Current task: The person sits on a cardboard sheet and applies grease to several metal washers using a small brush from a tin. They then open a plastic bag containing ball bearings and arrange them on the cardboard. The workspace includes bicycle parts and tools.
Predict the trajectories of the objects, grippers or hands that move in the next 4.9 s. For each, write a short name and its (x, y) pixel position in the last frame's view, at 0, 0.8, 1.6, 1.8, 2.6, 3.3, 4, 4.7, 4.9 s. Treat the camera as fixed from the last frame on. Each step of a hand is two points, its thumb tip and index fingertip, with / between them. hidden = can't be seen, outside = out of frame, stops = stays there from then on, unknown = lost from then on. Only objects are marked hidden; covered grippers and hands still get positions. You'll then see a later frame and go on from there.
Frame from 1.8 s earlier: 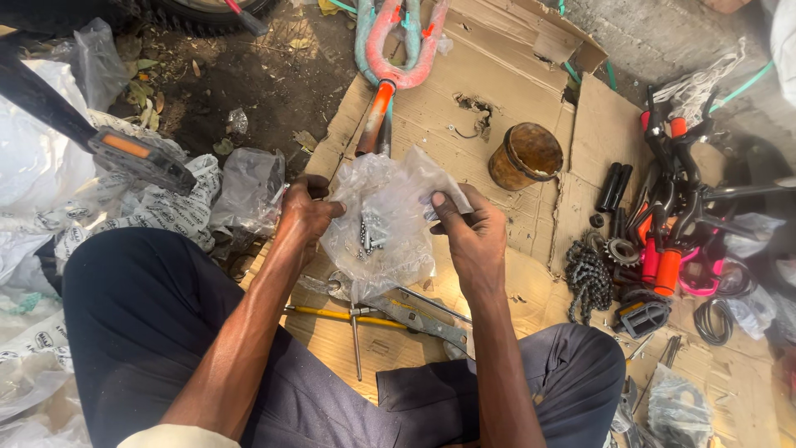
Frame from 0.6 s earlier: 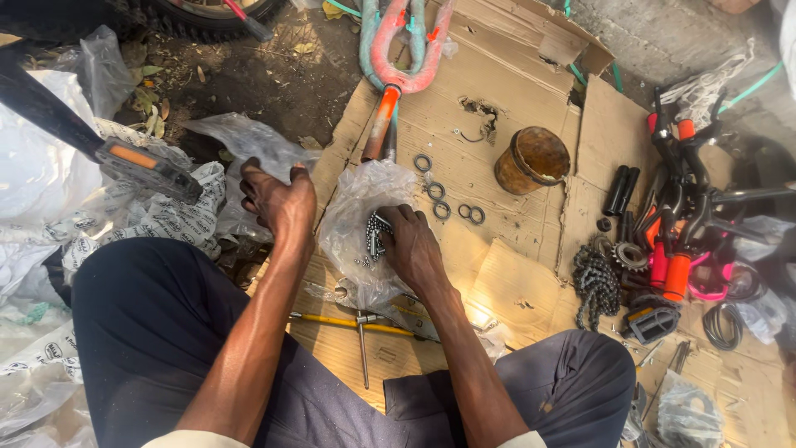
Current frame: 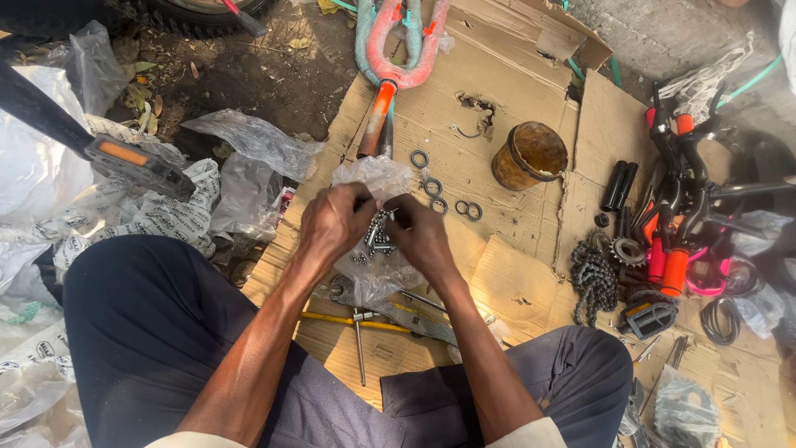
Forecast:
crumpled translucent plastic sheet: (377, 230) (376, 227) (396, 233) (397, 232) (417, 233) stops
small silver bolts: (383, 245) (383, 245) (383, 245) (383, 245) (456, 233) (570, 200) (573, 206) stops
left hand: (374, 201)/(370, 208) (382, 232)/(368, 224) (402, 237)/(399, 228) (398, 228)/(400, 226) (437, 230)/(444, 216) (357, 187)/(354, 192) (362, 191)/(354, 177) (333, 180)/(336, 174) (334, 185)/(337, 175)
right hand: (388, 224)/(388, 209) (421, 229)/(425, 231) (448, 236)/(450, 236) (456, 234)/(457, 231) (459, 221)/(449, 226) (558, 198)/(555, 184) (429, 191)/(431, 184) (373, 148)/(376, 156) (364, 146)/(363, 157)

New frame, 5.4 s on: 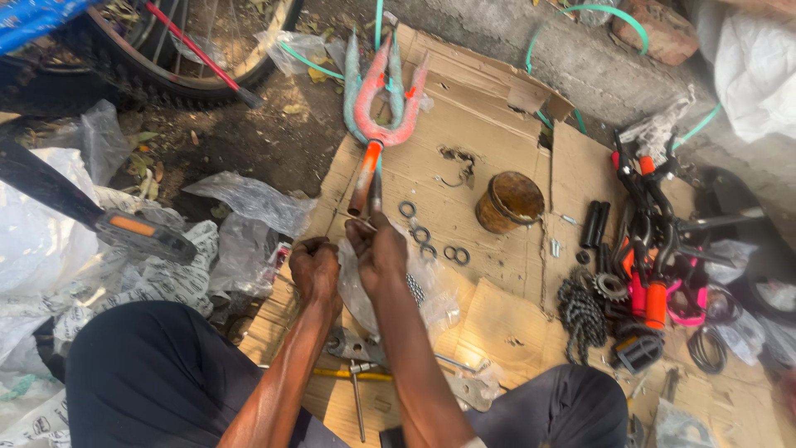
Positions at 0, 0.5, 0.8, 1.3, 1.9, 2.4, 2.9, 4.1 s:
crumpled translucent plastic sheet: (410, 292) (395, 285) (404, 290) (410, 289) (402, 295) (409, 296) stops
left hand: (329, 235)/(328, 228) (371, 268)/(325, 242) (363, 273)/(355, 258) (369, 281)/(360, 256) (376, 304)/(336, 247) (376, 276)/(367, 250) (379, 277)/(380, 263) (355, 229)/(343, 226)
right hand: (374, 209)/(363, 214) (431, 293)/(453, 282) (432, 299)/(435, 293) (455, 289)/(458, 282) (450, 291)/(452, 269) (461, 254)/(469, 239) (472, 260)/(475, 253) (445, 225)/(468, 209)

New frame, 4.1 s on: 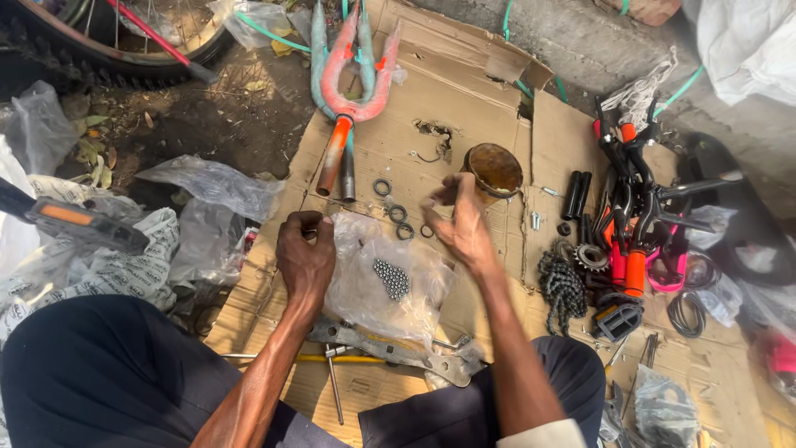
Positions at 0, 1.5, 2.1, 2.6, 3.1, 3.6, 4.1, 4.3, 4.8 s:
narrow clear plastic bag: (214, 185) (214, 185) (214, 185) (214, 185) (214, 185) (214, 185) (214, 185) (214, 185) (200, 174)
crumpled translucent plastic sheet: (387, 276) (387, 276) (387, 276) (385, 277) (401, 288) (421, 292) (421, 284) stops
pile of steel ball bearings: (391, 277) (391, 277) (391, 277) (391, 277) (397, 283) (417, 286) stops
left hand: (329, 211)/(317, 209) (357, 257)/(363, 238) (361, 217)/(375, 222) (365, 256)/(334, 225) (369, 268)/(361, 248) (390, 262)/(375, 268) (395, 253)/(360, 240) (361, 227)/(349, 231) (276, 210)/(268, 196)
right hand: (424, 203)/(447, 185) (378, 285)/(374, 272) (427, 253)/(424, 250) (422, 260)/(421, 249) (442, 269)/(447, 269) (469, 269)/(473, 273) (443, 278)/(439, 269) (443, 288)/(432, 271) (433, 291)/(428, 276)

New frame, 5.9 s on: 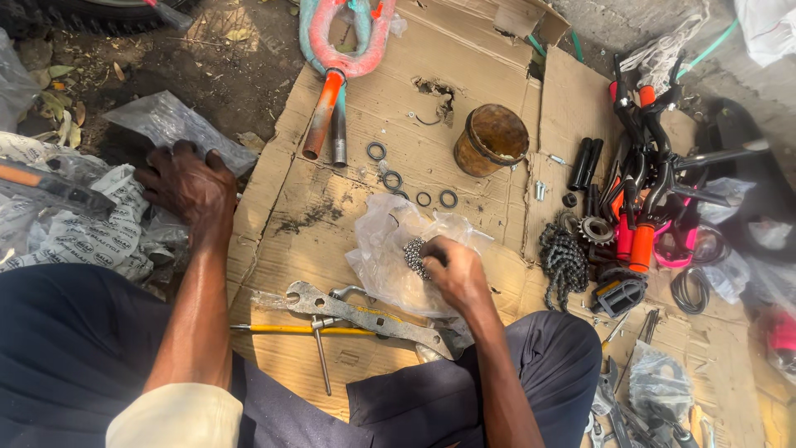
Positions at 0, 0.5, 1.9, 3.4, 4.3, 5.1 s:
narrow clear plastic bag: (178, 129) (196, 124) (322, 179) (332, 214) (310, 191) (331, 221)
small cluster of steel ball bearings: hidden hidden hidden (333, 236) hidden (326, 219)
left hand: (217, 151)/(192, 148) (212, 150)/(162, 116) (327, 221)/(320, 174) (313, 194)/(336, 194) (308, 203)/(321, 198) (316, 208)/(331, 197)
right hand: (429, 259)/(425, 252) (467, 223)/(435, 234) (421, 260)/(424, 249) (346, 228)/(344, 217) (311, 224)/(297, 212) (420, 257)/(414, 241)

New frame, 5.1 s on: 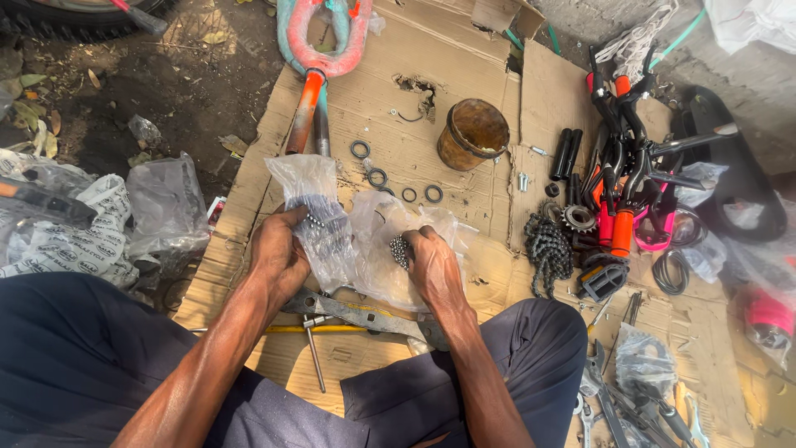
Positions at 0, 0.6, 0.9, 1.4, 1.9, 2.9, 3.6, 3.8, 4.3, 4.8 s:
narrow clear plastic bag: (318, 221) (324, 221) (327, 221) (325, 221) (323, 221) (325, 221) (335, 225) stops
small cluster of steel ball bearings: (313, 220) (319, 220) (324, 221) (324, 220) (321, 218) (323, 222) (328, 226) stops
left hand: (303, 210)/(317, 197) (308, 213)/(321, 198) (313, 211)/(330, 199) (312, 209)/(327, 195) (310, 210)/(326, 195) (316, 210)/(331, 197) (323, 215)/(338, 205) stops
right hand: (409, 254)/(403, 238) (421, 250)/(412, 241) (409, 238)/(406, 230) (417, 241)/(410, 233) (418, 255)/(408, 246) (442, 252)/(438, 237) (420, 256)/(418, 251) (423, 247)/(420, 241) (366, 225)/(366, 218) (403, 263)/(394, 237)

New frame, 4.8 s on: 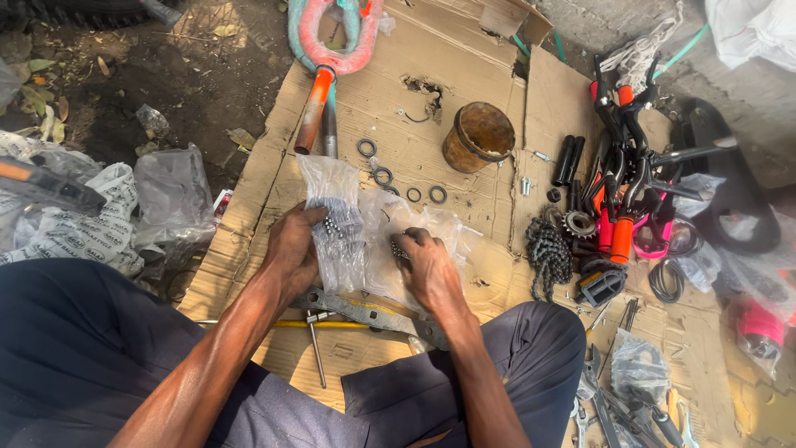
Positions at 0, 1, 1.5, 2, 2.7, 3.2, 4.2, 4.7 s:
right hand: (404, 262)/(395, 236) (420, 235)/(411, 231) (388, 224)/(384, 213) (409, 268)/(409, 248) (409, 229)/(411, 218) (418, 260)/(416, 235) (440, 241)/(427, 235) (373, 222)/(367, 215)

